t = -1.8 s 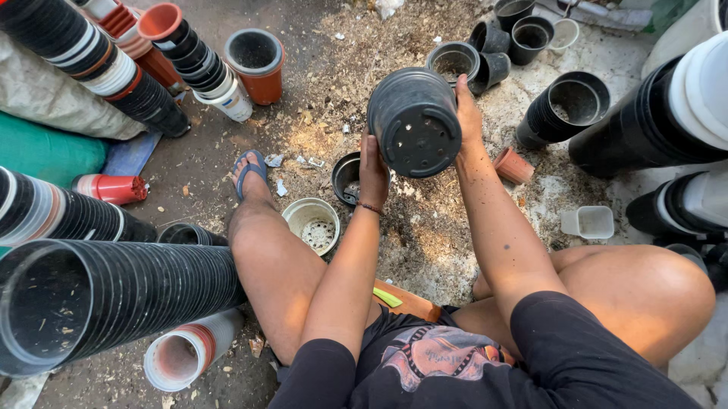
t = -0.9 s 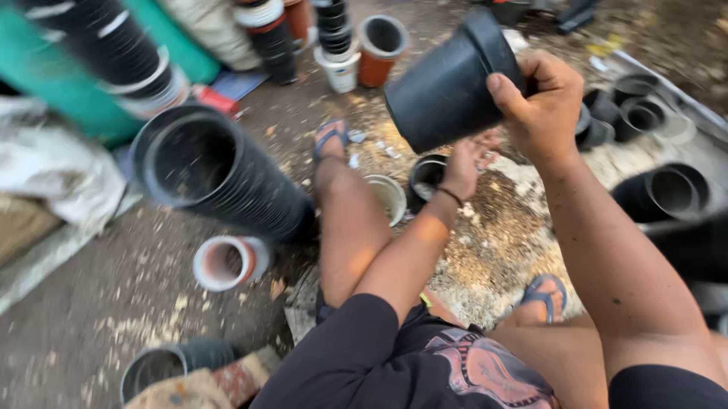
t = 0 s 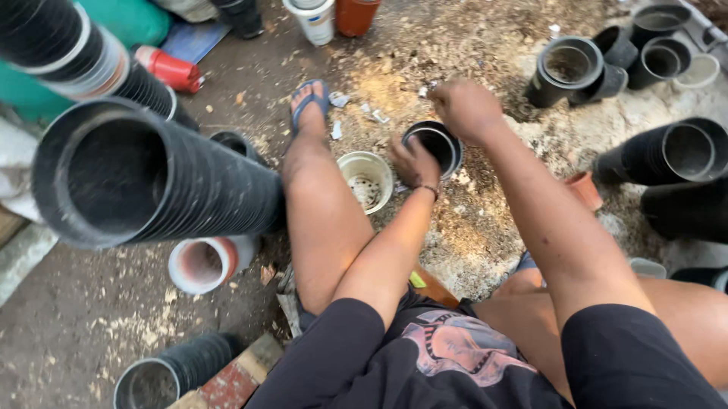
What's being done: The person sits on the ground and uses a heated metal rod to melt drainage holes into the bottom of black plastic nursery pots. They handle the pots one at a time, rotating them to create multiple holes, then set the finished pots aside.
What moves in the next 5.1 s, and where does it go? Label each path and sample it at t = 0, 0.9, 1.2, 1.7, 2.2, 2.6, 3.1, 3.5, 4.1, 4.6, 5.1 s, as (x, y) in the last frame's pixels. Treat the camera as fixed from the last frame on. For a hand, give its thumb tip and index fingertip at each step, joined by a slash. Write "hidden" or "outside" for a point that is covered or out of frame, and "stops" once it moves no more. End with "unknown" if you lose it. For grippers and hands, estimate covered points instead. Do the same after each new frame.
black plastic pot with tan ring mark: (432, 149) (451, 151) (459, 153) (466, 155) (471, 160) (477, 168) (480, 172) (473, 188) (577, 110) (536, 109) (505, 123)
black plastic pot with grey residue: (433, 156) (452, 157) (458, 158) (467, 157) (472, 162) (475, 169) (477, 174) (470, 189) (483, 174) (468, 148) (457, 133)
left hand: (411, 138)/(394, 134) (453, 174)/(432, 137) (456, 174)/(438, 134) (462, 162)/(449, 125) (460, 161)/(449, 130) (472, 171)/(460, 130) (482, 185)/(464, 136) (481, 206)/(480, 156) (490, 190)/(478, 143) (481, 170)/(451, 143) (470, 155)/(437, 144)
right hand: (434, 106)/(433, 98) (456, 179)/(462, 178) (461, 170)/(466, 170) (463, 164)/(466, 162) (463, 160)/(467, 162) (467, 164)/(474, 168) (469, 155)/(472, 164) (489, 157)/(488, 167) (689, 73)/(668, 95) (591, 95)/(565, 91) (565, 114)/(542, 116)

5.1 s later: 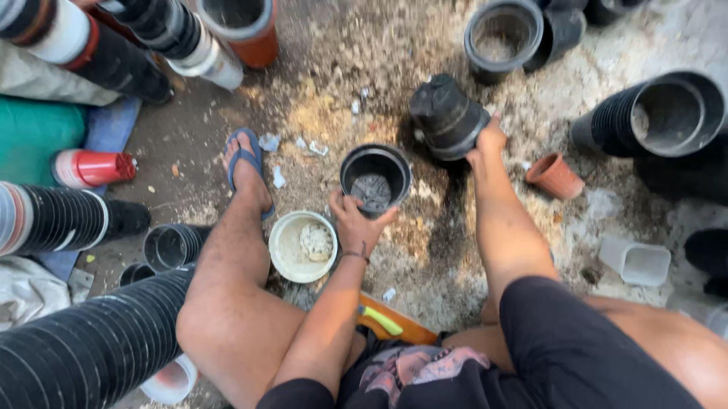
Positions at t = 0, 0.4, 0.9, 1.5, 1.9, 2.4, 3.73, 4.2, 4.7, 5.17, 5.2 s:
black plastic pot with tan ring mark: (448, 117) (460, 113) (471, 153) (428, 239) (417, 285) (406, 230) (396, 208) (387, 209) (412, 215) (417, 290) (417, 291)
black plastic pot with grey residue: (375, 180) (374, 185) (382, 217) stops
wooden-handled soldering iron: hidden hidden hidden hidden hidden hidden (595, 372) outside outside outside outside
left hand: (393, 205)/(357, 200) (398, 203)/(362, 184) (453, 257)/(398, 193) (372, 265)/(376, 201) (383, 275)/(366, 209) (365, 258)/(352, 202) (336, 257)/(373, 180) (320, 263)/(361, 179) (341, 240)/(370, 192) (335, 331)/(346, 231) (334, 333)/(345, 233)
right hand: (498, 108)/(477, 112) (495, 101)/(482, 91) (541, 120)/(501, 113) (533, 224)/(540, 222) (465, 361)/(470, 363) (491, 321)/(501, 328) outside/(583, 388) outside outside outside outside

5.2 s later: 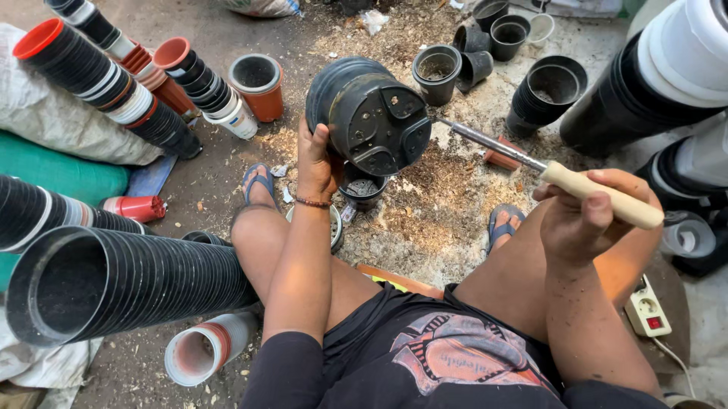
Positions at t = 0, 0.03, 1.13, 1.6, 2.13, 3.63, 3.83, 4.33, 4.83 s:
black plastic pot with tan ring mark: (367, 116) (367, 114) (372, 112) (375, 114) (377, 116) (378, 119) (381, 121) stops
wooden-handled soldering iron: (548, 170) (547, 167) (523, 166) (523, 166) (534, 166) (534, 173) (527, 172) stops
left hand: (319, 124)/(322, 98) (319, 125)/(322, 99) (333, 127)/(324, 93) (336, 128)/(328, 96) (340, 130)/(331, 99) (347, 131)/(334, 103) (349, 132)/(336, 104) stops
right hand: (602, 194)/(610, 171) (599, 195)/(609, 172) (560, 187)/(560, 169) (557, 183)/(560, 168) (576, 187)/(574, 171) (571, 197)/(575, 175) (564, 196)/(567, 173) (557, 194)/(561, 171) (559, 192)/(560, 174)

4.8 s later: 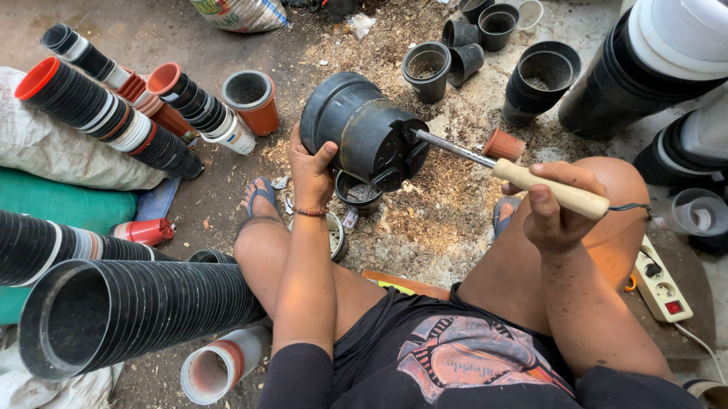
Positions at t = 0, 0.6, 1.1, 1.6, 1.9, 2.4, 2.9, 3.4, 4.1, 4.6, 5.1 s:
black plastic pot with tan ring mark: (364, 131) (366, 132) (365, 132) (367, 133) (367, 135) stops
wooden-handled soldering iron: (506, 169) (503, 176) (499, 183) (493, 184) (490, 187) (494, 185) (491, 190) (497, 191) (490, 192) (493, 190) (497, 191)
left hand: (332, 144)/(316, 116) (335, 145)/(319, 116) (333, 146)/(318, 117) (336, 146)/(322, 120) (335, 147)/(321, 119) (339, 145)/(324, 121) (339, 148)/(327, 120) (341, 146)/(331, 124) stops
right hand: (540, 188)/(541, 169) (534, 198)/(539, 181) (528, 205)/(522, 210) (522, 206)/(524, 186) (520, 207)/(522, 187) (523, 202)/(525, 186) (519, 211)/(522, 190) (528, 210)/(530, 190) (519, 210)/(523, 192) (521, 204)/(524, 187) (529, 210)/(532, 190)

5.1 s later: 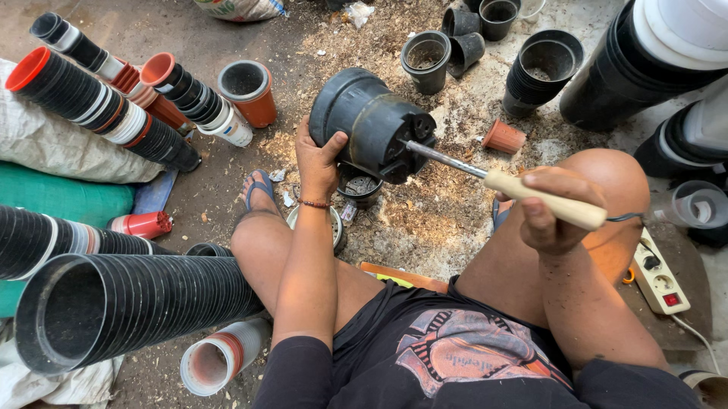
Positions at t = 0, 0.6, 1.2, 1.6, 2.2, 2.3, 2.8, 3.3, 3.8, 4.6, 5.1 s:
black plastic pot with tan ring mark: (371, 125) (372, 125) (372, 124) (373, 124) (372, 124) (373, 125) (368, 124) (368, 125) (362, 122) (360, 121) (357, 116)
wooden-handled soldering iron: (499, 181) (488, 188) (488, 188) (482, 186) (480, 184) (479, 182) (487, 185) (475, 190) (468, 187) (465, 184) (492, 182)
left hand: (344, 133)/(328, 112) (345, 133)/(328, 112) (345, 132)/(328, 115) (344, 132)/(329, 114) (342, 131)/(328, 114) (341, 131)/(329, 113) (327, 126)/(323, 111) (330, 128)/(324, 111) (331, 126)/(319, 111) (333, 127)/(318, 113) (325, 124)/(312, 108)
right hand: (532, 200)/(536, 180) (518, 202)/(519, 188) (518, 201)/(519, 187) (512, 204)/(513, 188) (510, 197)/(510, 183) (510, 200)/(511, 182) (525, 203)/(523, 181) (502, 208)/(506, 191) (491, 201)/(496, 187) (486, 196)/(490, 181) (528, 201)/(536, 175)

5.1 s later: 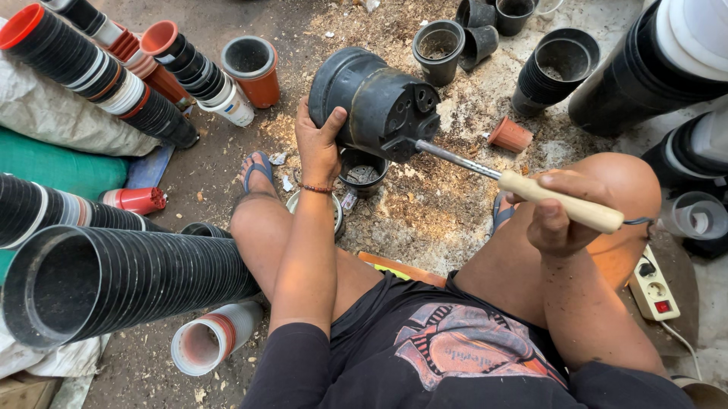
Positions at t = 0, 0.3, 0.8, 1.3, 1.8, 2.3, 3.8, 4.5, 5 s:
wooden-handled soldering iron: (513, 183) (488, 185) (484, 187) (484, 183) (479, 183) (493, 186) (480, 183) (480, 181) (497, 179)
left hand: (341, 109)/(328, 92) (345, 111)/(329, 93) (356, 111)/(335, 96) (359, 111)/(337, 96) (353, 108)/(336, 92) (334, 103)/(330, 91) (340, 102)/(330, 93) (337, 104)/(329, 93) (317, 102)/(316, 93)
right hand: (551, 205)/(559, 179) (517, 204)/(519, 185) (503, 202)/(514, 187) (510, 198)/(512, 182) (499, 203)/(510, 186) (528, 203)/(529, 182) (504, 204)/(514, 182) (509, 204)/(513, 181) (533, 196)/(533, 173)

